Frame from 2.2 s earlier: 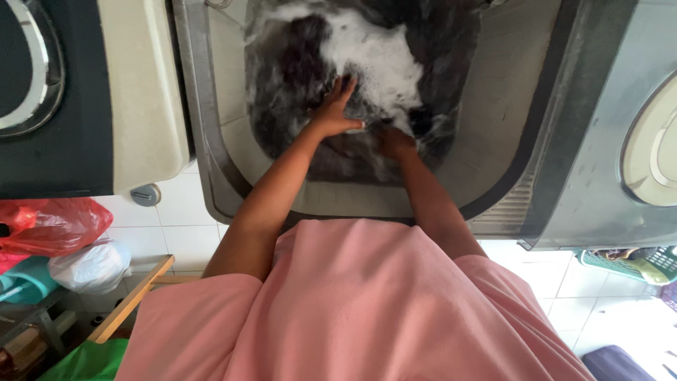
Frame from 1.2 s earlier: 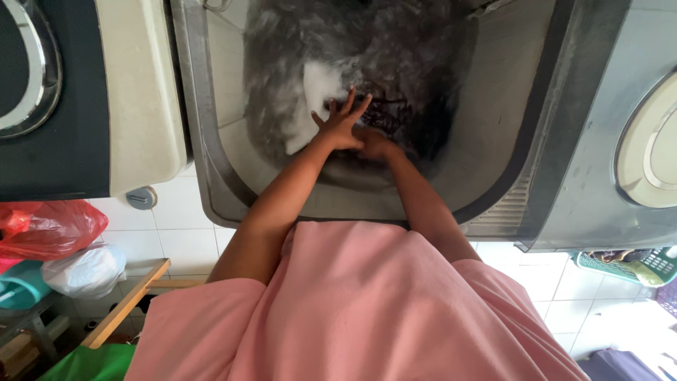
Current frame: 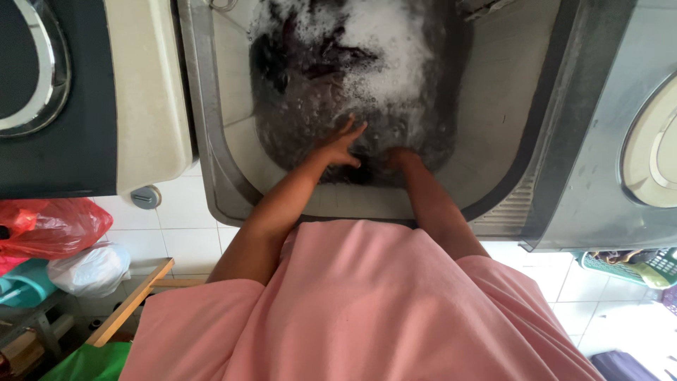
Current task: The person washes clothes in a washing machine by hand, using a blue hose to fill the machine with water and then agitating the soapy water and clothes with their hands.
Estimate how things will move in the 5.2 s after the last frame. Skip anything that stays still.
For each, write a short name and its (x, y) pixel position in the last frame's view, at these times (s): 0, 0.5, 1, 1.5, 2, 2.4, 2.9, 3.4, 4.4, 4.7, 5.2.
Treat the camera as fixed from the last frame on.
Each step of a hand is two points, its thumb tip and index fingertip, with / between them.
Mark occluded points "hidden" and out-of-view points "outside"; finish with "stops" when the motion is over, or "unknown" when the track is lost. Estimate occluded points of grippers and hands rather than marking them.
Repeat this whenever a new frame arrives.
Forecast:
dark and white striped garment: hidden (282, 126) (271, 106) (275, 91) (276, 85) (275, 90) (290, 121) hidden hidden (277, 73) (277, 73)
maroon garment: hidden hidden hidden hidden hidden (332, 71) (355, 93) (362, 87) hidden hidden (433, 70)
left hand: (357, 168)/(364, 122) (327, 182)/(329, 156) (352, 138)/(356, 92) (326, 166)/(322, 147) (330, 149)/(336, 107) (320, 176)/(309, 150) (344, 131)/(355, 87) (323, 164)/(338, 131) (339, 133)/(346, 87) (325, 148)/(338, 106) (336, 147)/(349, 106)
right hand: (390, 167)/(385, 149) (404, 108)/(402, 75) (377, 155)/(383, 147) (382, 120)/(385, 84) (380, 152)/(384, 147) (381, 110)/(382, 77) (376, 143)/(387, 141) (377, 113)/(383, 78) (372, 146)/(382, 119) (377, 147)/(391, 125) (374, 144)/(380, 117)

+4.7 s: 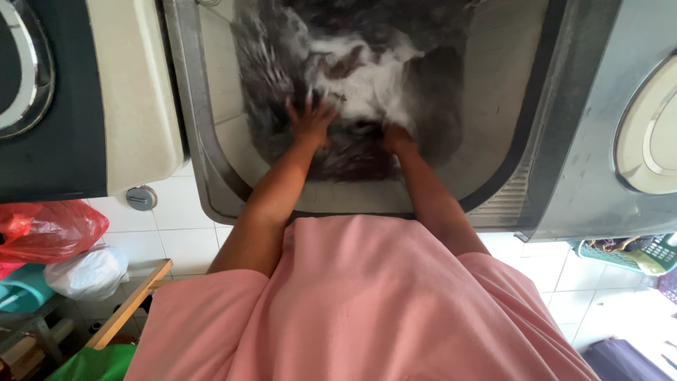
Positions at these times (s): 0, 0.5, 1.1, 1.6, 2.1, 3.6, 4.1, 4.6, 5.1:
pink striped garment: hidden hidden (271, 2) (271, 2) (354, 181) (445, 125) (438, 143) (410, 164) hidden
maroon garment: hidden (434, 66) (434, 66) (401, 113) (371, 154) (412, 106) (407, 123) (364, 122) (342, 108)
left hand: (326, 146)/(338, 103) (336, 144)/(349, 102) (336, 173)/(340, 143) (347, 142)/(350, 96) (350, 176)/(348, 135) (340, 172)/(340, 133) (345, 146)/(354, 105) (359, 165)/(353, 131) (345, 178)/(345, 139)
right hand: (378, 144)/(392, 122) (375, 141)/(381, 114) (383, 131)/(392, 99) (390, 163)/(396, 138) (387, 146)/(394, 113) (364, 167)/(370, 140) (362, 165)/(367, 153) (364, 145)/(362, 119) (375, 128)/(368, 100)

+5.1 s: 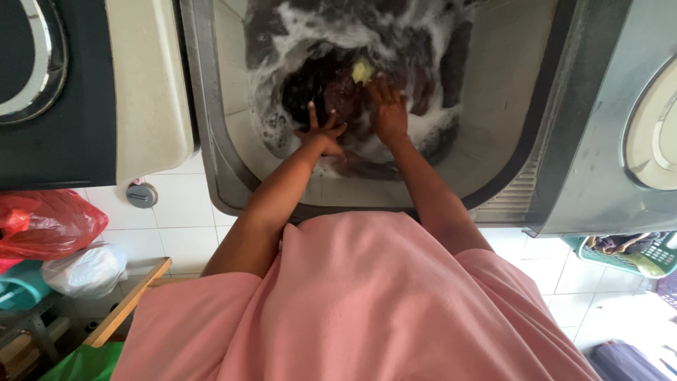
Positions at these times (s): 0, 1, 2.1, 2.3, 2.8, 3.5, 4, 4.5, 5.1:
black garment: (307, 90) (377, 111) (417, 73) (416, 112) (357, 115) (387, 12) stops
maroon garment: (344, 95) (379, 91) hidden hidden hidden hidden hidden hidden hidden
pale yellow garment: (362, 71) (363, 91) (369, 70) stops
white garment: hidden hidden (426, 112) (360, 139) (435, 28) stops
left hand: (346, 163)/(347, 125) (352, 155)/(351, 112) (351, 164)/(358, 113) (353, 171)/(359, 121) (348, 171)/(351, 127) (353, 167)/(361, 122) (342, 161)/(343, 123) (340, 167)/(350, 132) (349, 136)/(357, 99)
right hand: (376, 114)/(369, 85) (379, 128)/(391, 99) (368, 136)/(374, 110) (362, 125)/(360, 112) (393, 122)/(394, 97) (359, 145)/(359, 139) (382, 129)/(375, 99) (372, 115)/(369, 113) (381, 142)/(381, 122)

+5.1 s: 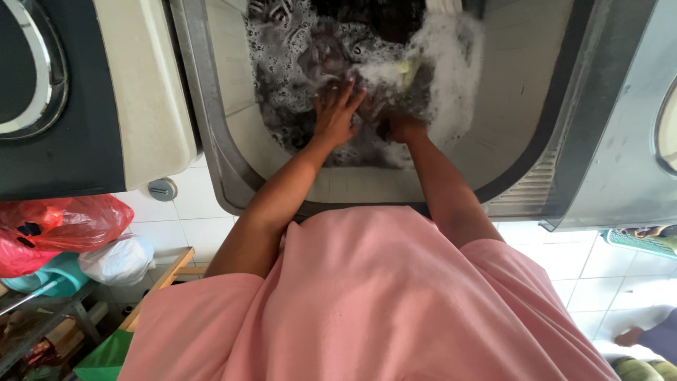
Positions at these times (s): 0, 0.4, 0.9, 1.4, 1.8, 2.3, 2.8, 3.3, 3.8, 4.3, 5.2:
dark and white striped garment: (273, 11) (273, 11) (274, 75) (409, 133) (393, 139) (375, 145) (360, 150) (451, 76) stops
black garment: (376, 16) (376, 16) (308, 40) (388, 73) (383, 39) (339, 52) (364, 78) (406, 54) (370, 39) (351, 40) (341, 75)
maroon garment: hidden (337, 73) (369, 61) (353, 74) hidden hidden hidden (313, 39) (313, 39) (313, 39) hidden
left hand: (355, 130)/(363, 92) (333, 157)/(340, 126) (349, 125)/(358, 83) (317, 134)/(301, 118) (343, 116)/(351, 69) (333, 107)/(348, 57) (321, 131)/(328, 87) (336, 102)/(373, 67) (332, 104)/(352, 58) (334, 143)/(338, 103) (339, 154)/(351, 109)
right hand: (391, 134)/(390, 112) (387, 84)/(394, 55) (398, 118)/(399, 88) (376, 106)/(376, 69) (376, 107)/(373, 81) (376, 113)/(372, 80) (385, 114)/(378, 77) (378, 130)/(371, 113) (383, 98)/(378, 87) (380, 84)/(368, 60) (372, 94)/(363, 76)

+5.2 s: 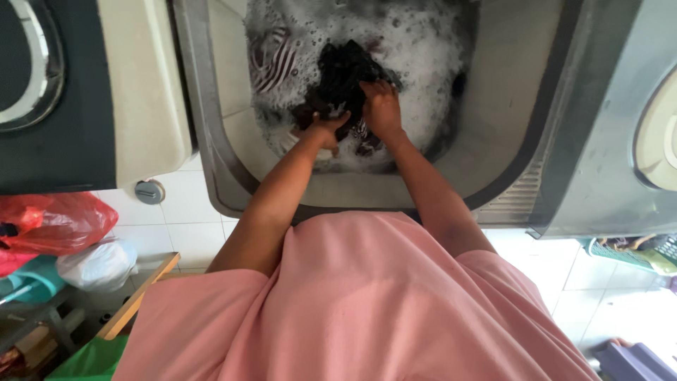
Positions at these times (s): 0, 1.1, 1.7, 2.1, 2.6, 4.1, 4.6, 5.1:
dark and white striped garment: (272, 58) (303, 65) (336, 33) (377, 48) (379, 82) hidden hidden hidden
black garment: (344, 79) (341, 121) (370, 122) (365, 145) (294, 25) (294, 25) (294, 25) (432, 49)
pale yellow garment: hidden (352, 52) (387, 51) (362, 94) (343, 73) (371, 68) (371, 99) (358, 113)
left hand: (338, 158)/(350, 114) (340, 172)/(341, 144) (351, 140)/(356, 99) (348, 147)/(344, 108) (350, 169)/(351, 130) (345, 166)/(348, 127) (337, 142)/(329, 97) (345, 161)/(348, 122)
right hand: (371, 99)/(362, 82) (377, 99)/(380, 79) (376, 110)/(372, 90) (404, 111)/(387, 76) (382, 97)/(386, 68) (364, 142)/(354, 123) (381, 144)/(383, 111) (389, 105)/(400, 81)

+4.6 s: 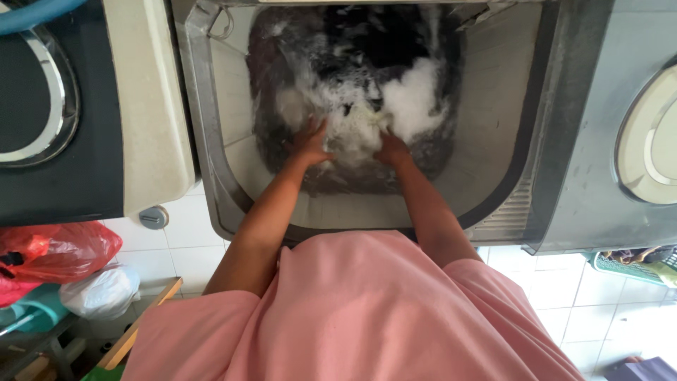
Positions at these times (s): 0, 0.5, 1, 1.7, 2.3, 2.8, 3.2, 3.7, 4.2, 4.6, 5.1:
dark and white striped garment: hidden hidden hidden (366, 90) (361, 111) hidden hidden hidden hidden hidden hidden
black garment: (376, 37) (420, 72) (425, 91) (419, 112) (417, 103) (383, 65) (383, 65) hidden hidden hidden hidden
pink striped garment: hidden (275, 83) (275, 83) (275, 83) (275, 83) (336, 139) (378, 117) (397, 59) hidden hidden hidden
pale yellow garment: (365, 119) (353, 132) (346, 116) (335, 90) (338, 130) hidden hidden hidden hidden (411, 71) (411, 71)
white garment: hidden hidden hidden (347, 51) (347, 51) (320, 90) hidden hidden hidden hidden hidden
left hand: (333, 160)/(325, 118) (341, 177)/(343, 141) (331, 159)/(330, 138) (351, 156)/(356, 111) (337, 184)/(351, 157) (320, 155)/(317, 125) (333, 182)/(343, 156) (328, 172)/(341, 141) (325, 154)/(334, 116) (309, 177)/(308, 156) (311, 156)/(321, 117)
right hand: (375, 161)/(377, 130) (381, 124)/(392, 101) (391, 125)/(408, 106) (385, 175)/(396, 165) (365, 148)/(375, 117) (386, 154)/(391, 130) (369, 152)/(362, 130) (390, 161)/(396, 149) (380, 152)/(383, 133) (381, 163)/(381, 155) (375, 161)/(376, 155)

